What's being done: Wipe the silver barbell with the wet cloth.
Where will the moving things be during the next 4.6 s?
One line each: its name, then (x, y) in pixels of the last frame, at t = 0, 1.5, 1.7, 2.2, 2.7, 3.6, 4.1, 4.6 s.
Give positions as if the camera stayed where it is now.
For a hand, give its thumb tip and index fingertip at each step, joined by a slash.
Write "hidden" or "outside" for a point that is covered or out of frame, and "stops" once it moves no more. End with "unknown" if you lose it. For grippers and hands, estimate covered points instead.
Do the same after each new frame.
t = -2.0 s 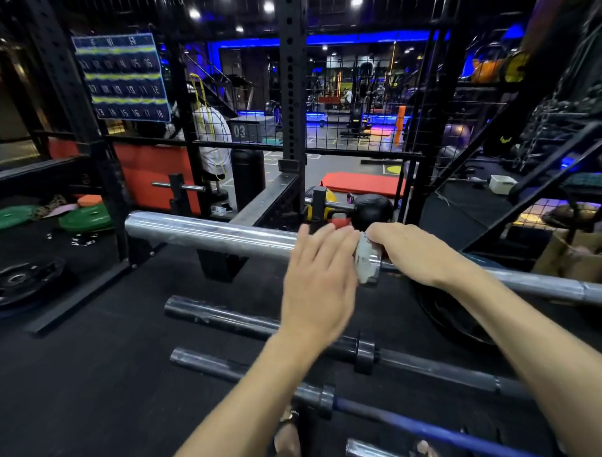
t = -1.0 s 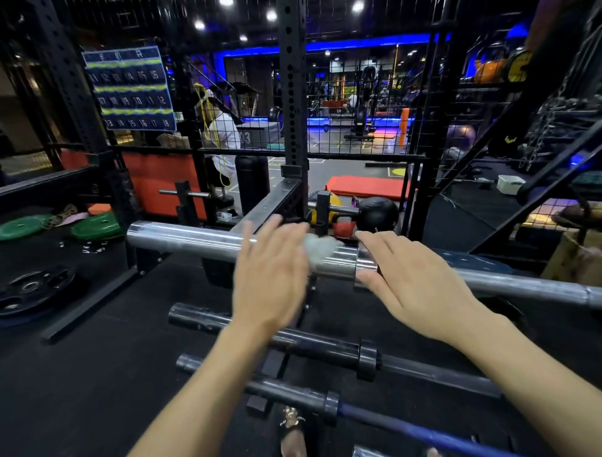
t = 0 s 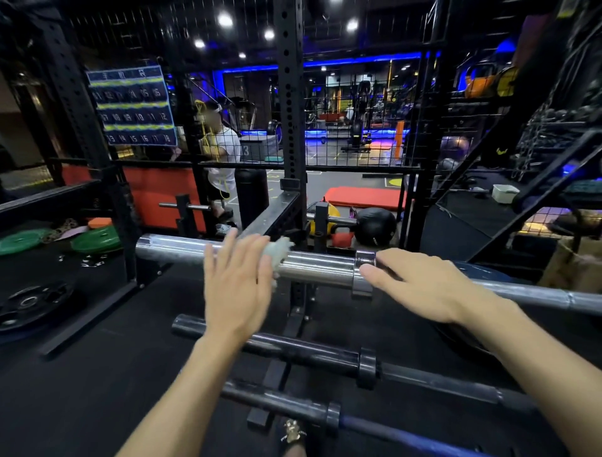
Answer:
pale green cloth: (275, 253) (276, 257) (343, 265) (348, 265) (348, 264) (307, 243) (300, 256) (325, 290)
left hand: (263, 255)/(265, 240) (259, 246)/(267, 240) (328, 256)/(334, 248) (337, 265)/(342, 251) (339, 261)/(340, 260) (295, 234)/(296, 259) (288, 227)/(327, 227) (309, 305)/(325, 274)
right hand: (365, 266)/(377, 280) (357, 269)/(386, 284) (351, 274)/(372, 276) (346, 305)/(366, 260) (351, 310)/(369, 264) (344, 303)/(368, 256) (329, 254)/(332, 241) (349, 245)/(349, 241)

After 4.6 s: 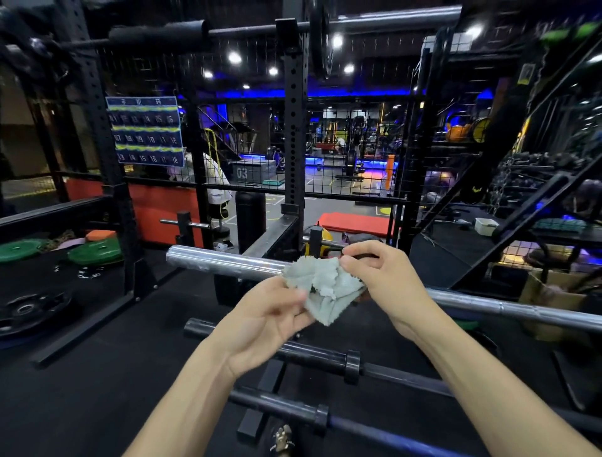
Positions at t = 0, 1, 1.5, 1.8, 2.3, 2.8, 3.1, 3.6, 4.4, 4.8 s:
pale green cloth: (325, 285) (350, 336) (336, 332) (320, 343) (335, 363) (321, 369) (323, 341) (313, 271) stops
left hand: (315, 291)/(325, 275) (352, 359)/(335, 333) (299, 302)/(313, 296) (308, 285)/(329, 304) (320, 300)/(318, 326) (318, 343)/(331, 333) (326, 321)/(320, 324) (323, 273)/(318, 272) (335, 290)/(340, 267) (333, 289)/(341, 271)
right hand: (342, 256)/(341, 254) (339, 309)/(343, 322) (367, 370)/(368, 339) (340, 377)/(329, 337) (346, 315)/(326, 337) (322, 377)/(319, 335) (329, 318)/(325, 321) (364, 249)/(364, 256) (349, 258)/(359, 279) (348, 258)/(354, 281)

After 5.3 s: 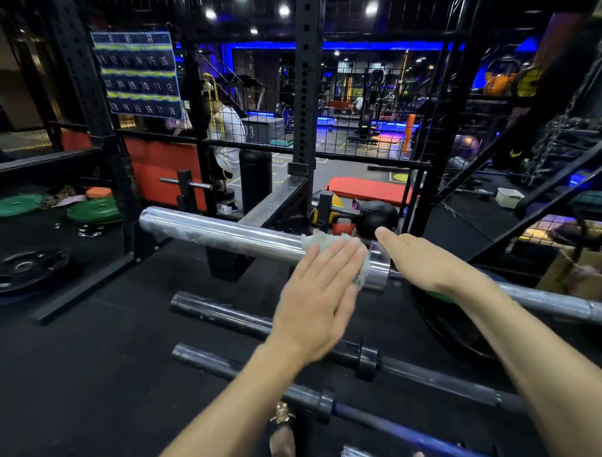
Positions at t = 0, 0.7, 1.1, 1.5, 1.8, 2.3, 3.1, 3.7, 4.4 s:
pale green cloth: (334, 248) (314, 238) (288, 229) (297, 238) (328, 249) (332, 251) (329, 250) (334, 252) (242, 225)
left hand: (352, 281)/(362, 246) (320, 247)/(330, 234) (292, 236)/(297, 221) (293, 250)/(304, 224) (346, 275)/(359, 244) (324, 261)/(339, 235) (342, 277)/(359, 245) (335, 282)/(350, 245) (247, 242)/(249, 217)
right hand: (381, 226)/(388, 262) (383, 251)/(375, 277) (363, 259)/(366, 249) (368, 233)/(361, 244) (372, 228)/(369, 275) (374, 225)/(378, 266) (363, 231)/(355, 246) (372, 253)/(378, 288) (368, 225)/(368, 254)

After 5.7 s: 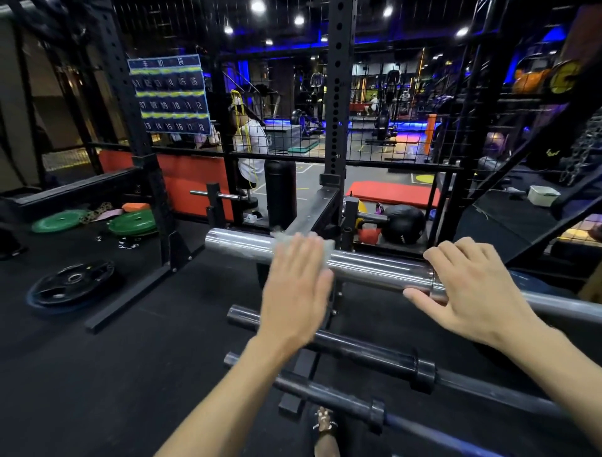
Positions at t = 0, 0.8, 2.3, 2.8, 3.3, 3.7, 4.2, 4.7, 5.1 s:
pale green cloth: (310, 244) (308, 244) (324, 254) (326, 226) (317, 244) (340, 255) (265, 237) (257, 236) (270, 240)
left hand: (326, 266)/(316, 236) (312, 261)/(307, 236) (312, 269)/(328, 244) (309, 213)/(316, 216) (309, 232)/(313, 220) (349, 261)/(347, 251) (266, 249)/(263, 231) (254, 244)/(250, 228) (265, 241)/(264, 226)
right hand: (410, 286)/(438, 269) (384, 289)/(419, 279) (394, 293)/(420, 274) (392, 293)/(418, 274) (391, 294)/(417, 274) (389, 296)/(415, 273) (371, 280)/(393, 262) (378, 287)/(405, 263) (383, 294)/(404, 263)

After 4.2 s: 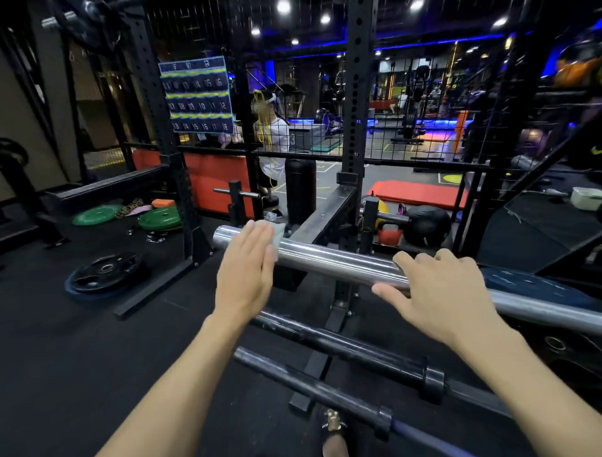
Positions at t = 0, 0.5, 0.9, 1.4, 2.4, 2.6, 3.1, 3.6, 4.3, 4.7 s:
pale green cloth: (271, 234) (263, 232) (276, 236) (271, 234) (247, 227) (342, 257) (331, 256) (311, 249) (272, 233) (238, 229)
silver barbell: (437, 284) (439, 286) (440, 287) (439, 288) (450, 288) (455, 291) (453, 293) (454, 287) (451, 292) (449, 291)
left hand: (270, 245)/(269, 227) (259, 240)/(257, 224) (270, 237)/(271, 223) (267, 247)/(272, 224) (255, 237)/(258, 228) (345, 286)/(345, 249) (327, 270)/(335, 243) (308, 273)/(310, 242) (281, 253)/(284, 231) (230, 235)/(245, 226)
right hand: (375, 280)/(400, 263) (383, 288)/(413, 265) (388, 296)/(412, 264) (408, 293)/(415, 264) (362, 299)/(387, 276) (369, 299)/(386, 277) (377, 287)/(391, 258) (382, 289)/(389, 271) (370, 292)/(375, 265) (344, 296)/(361, 268)

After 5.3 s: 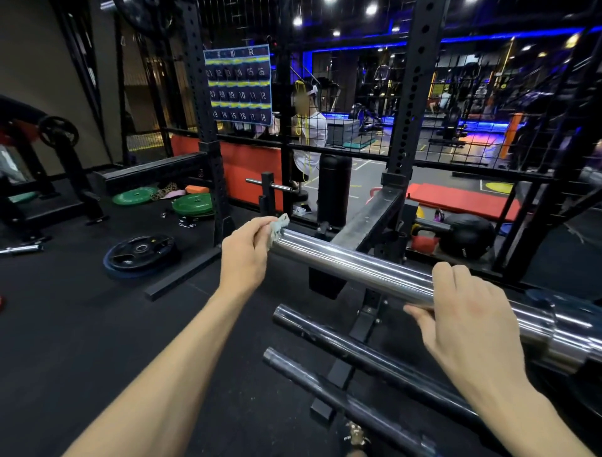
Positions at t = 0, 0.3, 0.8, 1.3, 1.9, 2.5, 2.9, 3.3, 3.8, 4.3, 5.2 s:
pale green cloth: (277, 229) (283, 217) (299, 229) (310, 228) (363, 262) (308, 240) (315, 241) (343, 255) (388, 272) (372, 262) (320, 237)
silver barbell: (566, 339) (559, 338) (564, 340) (563, 339) (567, 327) (564, 336) (565, 338) (562, 338) (572, 331) (559, 331) (559, 333)
left hand: (265, 226)/(276, 221) (276, 210)/(286, 208) (285, 221)/(288, 239) (325, 235)/(328, 256) (352, 242)/(358, 247) (295, 225)/(304, 233) (306, 229)/(309, 243) (335, 244)/(338, 253) (377, 262)/(381, 248) (360, 257)/(365, 256) (302, 227)/(309, 242)
right hand: (411, 312)/(441, 294) (407, 311)/(438, 295) (416, 307)/(444, 294) (418, 312)/(443, 290) (407, 281)/(442, 288) (416, 308)/(444, 287) (418, 308)/(446, 290) (427, 310)/(447, 282) (415, 282)/(437, 254) (403, 306)/(435, 282) (409, 303)/(442, 272)

